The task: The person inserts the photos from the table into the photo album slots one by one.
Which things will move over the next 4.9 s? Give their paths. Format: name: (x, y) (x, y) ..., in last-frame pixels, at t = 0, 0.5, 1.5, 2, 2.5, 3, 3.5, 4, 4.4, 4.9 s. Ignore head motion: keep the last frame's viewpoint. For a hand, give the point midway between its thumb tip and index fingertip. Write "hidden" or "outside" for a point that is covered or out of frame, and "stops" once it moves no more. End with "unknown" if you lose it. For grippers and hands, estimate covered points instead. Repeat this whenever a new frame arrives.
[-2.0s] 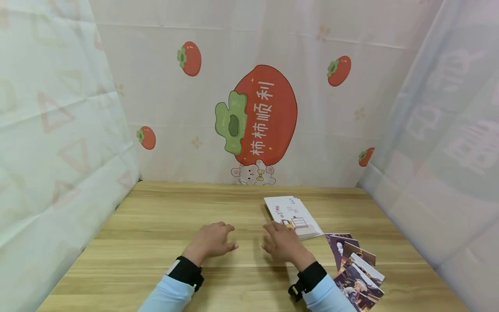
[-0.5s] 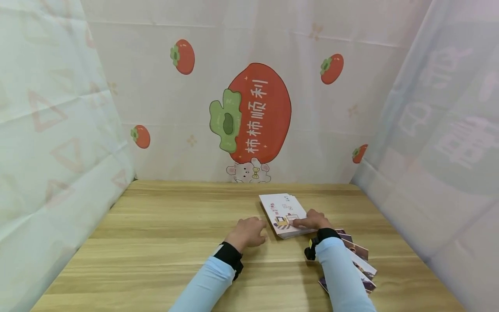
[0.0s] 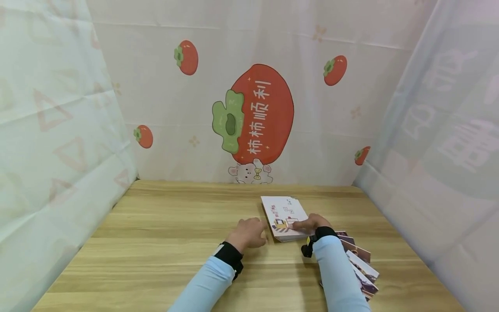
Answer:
white photo album: (285, 217) (287, 216) (285, 215) (280, 209) (269, 211) (257, 235) (254, 248) (251, 250) stops
left hand: (261, 237) (258, 233) (252, 232) (242, 227) (231, 233) (217, 248) (211, 258) (214, 260) (215, 266) (216, 264)
right hand: (298, 225) (298, 226) (297, 223) (289, 219) (277, 225) (266, 249) (264, 262) (267, 259) (266, 264) (266, 264)

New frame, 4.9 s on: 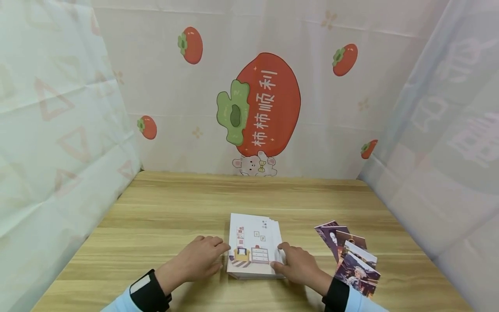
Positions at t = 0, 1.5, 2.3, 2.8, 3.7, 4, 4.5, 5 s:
white photo album: (256, 245) (257, 246) (255, 246) (256, 245) (253, 246) (249, 246) (238, 245) (235, 246)
left hand: (221, 258) (236, 270) (249, 268) (249, 267) (224, 257) (206, 247) (182, 254) (182, 264)
right hand: (271, 258) (273, 270) (273, 271) unknown

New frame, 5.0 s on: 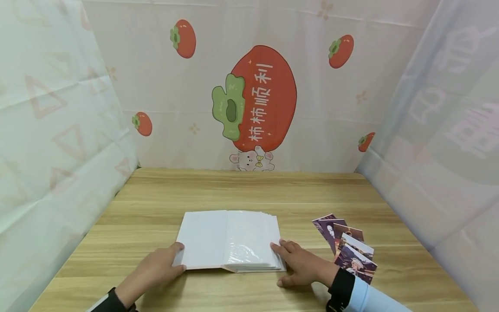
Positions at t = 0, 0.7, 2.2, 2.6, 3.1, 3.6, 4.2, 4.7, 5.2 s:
purple photo of a white-haired character: (356, 266) (356, 266) hidden (351, 271) (352, 266) (351, 264) (347, 263) (328, 242) (319, 235)
left hand: (180, 260) (182, 264) (198, 283) (198, 283) (201, 278) (205, 272) (210, 269) (227, 261) (232, 262)

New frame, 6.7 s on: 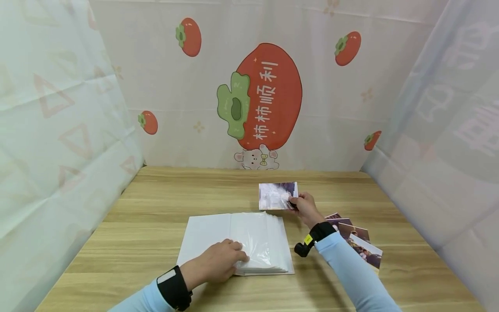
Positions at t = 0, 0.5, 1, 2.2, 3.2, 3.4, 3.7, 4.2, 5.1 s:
purple photo of a white-haired character: (278, 196) (266, 198) (267, 196) (260, 196) (254, 201) (254, 201) (251, 204) (251, 205) (250, 219)
right hand: (287, 198) (276, 199) (278, 194) (272, 191) (263, 191) (261, 191) (258, 191) (259, 192) (253, 204)

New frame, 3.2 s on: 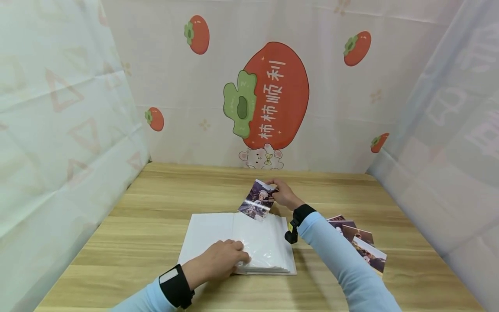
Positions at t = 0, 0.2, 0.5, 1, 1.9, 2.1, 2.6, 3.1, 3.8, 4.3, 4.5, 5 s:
purple photo of a white-haired character: (258, 200) (258, 201) (255, 204) (255, 204) (254, 219) (253, 223) (252, 229) (251, 234) stops
right hand: (267, 191) (266, 190) (262, 190) (263, 192) (257, 203) (255, 207) (255, 213) (255, 216) (255, 217) (258, 210) (263, 218) (277, 248)

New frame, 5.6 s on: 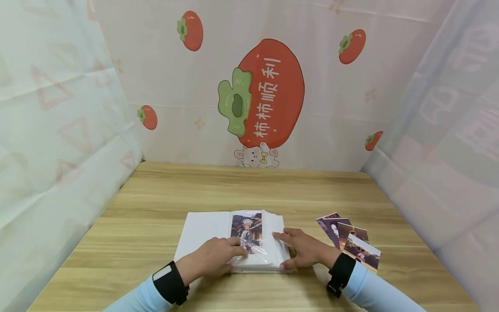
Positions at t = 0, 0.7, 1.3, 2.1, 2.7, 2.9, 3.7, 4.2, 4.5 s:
purple photo of a white-haired character: (246, 233) (246, 231) (241, 222) hidden hidden hidden hidden hidden hidden
left hand: (236, 265) (240, 253) (238, 251) (213, 240) (188, 255) (187, 259) (188, 275) stops

